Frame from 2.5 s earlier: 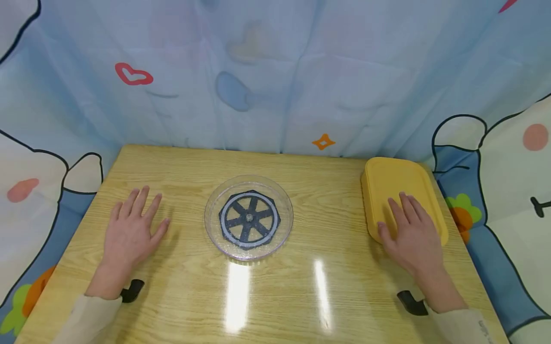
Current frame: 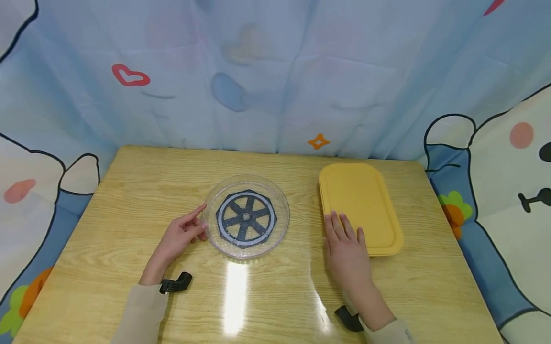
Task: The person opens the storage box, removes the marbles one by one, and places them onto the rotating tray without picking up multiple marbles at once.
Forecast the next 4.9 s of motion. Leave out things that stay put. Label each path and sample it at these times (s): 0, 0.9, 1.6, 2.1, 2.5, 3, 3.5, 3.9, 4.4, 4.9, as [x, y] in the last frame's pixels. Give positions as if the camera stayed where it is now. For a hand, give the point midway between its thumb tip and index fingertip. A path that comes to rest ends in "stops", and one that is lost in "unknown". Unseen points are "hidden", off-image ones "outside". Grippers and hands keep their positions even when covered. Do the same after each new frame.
yellow storage box: [359, 213] [342, 218] stops
yellow box lid: [360, 207] [344, 213] [345, 211] [381, 196] [401, 204] [409, 214] [408, 220] [404, 225] stops
right hand: [339, 227] [325, 233] [333, 226] [410, 207] [455, 209] [467, 222] [462, 233] [455, 240] [454, 212] [393, 180]

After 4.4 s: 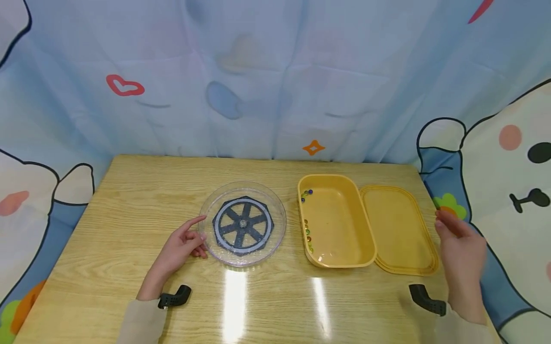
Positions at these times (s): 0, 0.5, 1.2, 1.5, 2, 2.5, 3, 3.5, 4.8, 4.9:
blue marble: [310, 192] [310, 192] [310, 192] [310, 192] [310, 192] [311, 193] [315, 187] [316, 177] [250, 207] [249, 208]
right hand: [448, 213] [387, 183] [333, 180] [328, 183] [324, 189] [324, 192] [327, 185] [326, 177] [265, 205] [264, 206]

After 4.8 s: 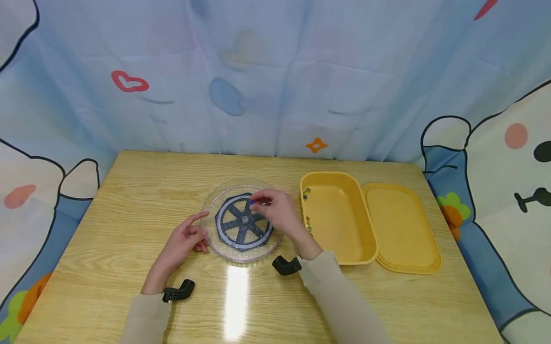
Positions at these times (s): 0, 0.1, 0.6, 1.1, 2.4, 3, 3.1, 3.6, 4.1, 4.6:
blue marble: [251, 203] [250, 204] [232, 240] stops
green glass marble: [308, 190] [308, 190] [308, 190] hidden [309, 192] [312, 191] [313, 190] [314, 182] [303, 183] [277, 194]
right hand: [267, 202] [265, 203] [271, 197] [304, 177] [322, 191] [325, 192] [326, 191] [327, 183] [317, 184] [291, 194]

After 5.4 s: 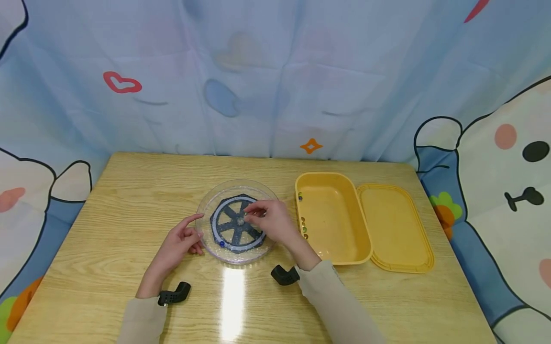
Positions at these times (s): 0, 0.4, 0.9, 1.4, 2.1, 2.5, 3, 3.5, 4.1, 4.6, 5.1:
green glass marble: [244, 214] [244, 248] stops
blue marble: [300, 199] [300, 199] [300, 199] [300, 199] [300, 199] [301, 199] [302, 199] [307, 190] [286, 190] [261, 209] [240, 230]
right hand: [261, 214] [268, 211] [299, 189] [318, 182] [318, 193] [315, 198] [315, 199] [320, 190] [299, 191] [275, 208] [271, 211]

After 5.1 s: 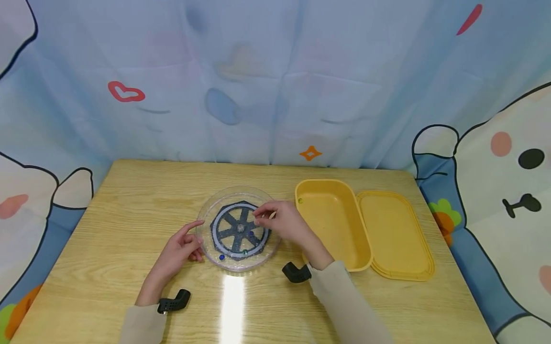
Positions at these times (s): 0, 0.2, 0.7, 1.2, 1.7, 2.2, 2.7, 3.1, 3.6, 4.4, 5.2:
yellow glass marble: [300, 200] [300, 200] [300, 200] [300, 200] [300, 200] [301, 200] [303, 197] [305, 190] [284, 192] [241, 227] [233, 262]
right hand: [271, 217] [276, 212] [301, 194] [317, 188] [316, 196] [314, 199] [316, 197] [317, 189] [298, 194] [257, 227] [287, 208]

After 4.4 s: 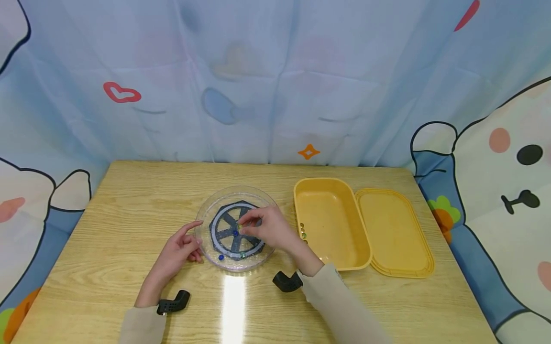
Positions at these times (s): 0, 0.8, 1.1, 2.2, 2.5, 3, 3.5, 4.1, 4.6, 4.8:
yellow glass marble: [239, 227] [233, 263] stops
amber glass marble: [302, 225] [302, 225] [302, 225] [302, 226] [302, 225] [305, 209] [284, 212] [244, 235] [251, 244] [251, 244]
right hand: [256, 226] [286, 207] [311, 201] [316, 222] [316, 221] [319, 208] [299, 212] [261, 234] [259, 234] [264, 228]

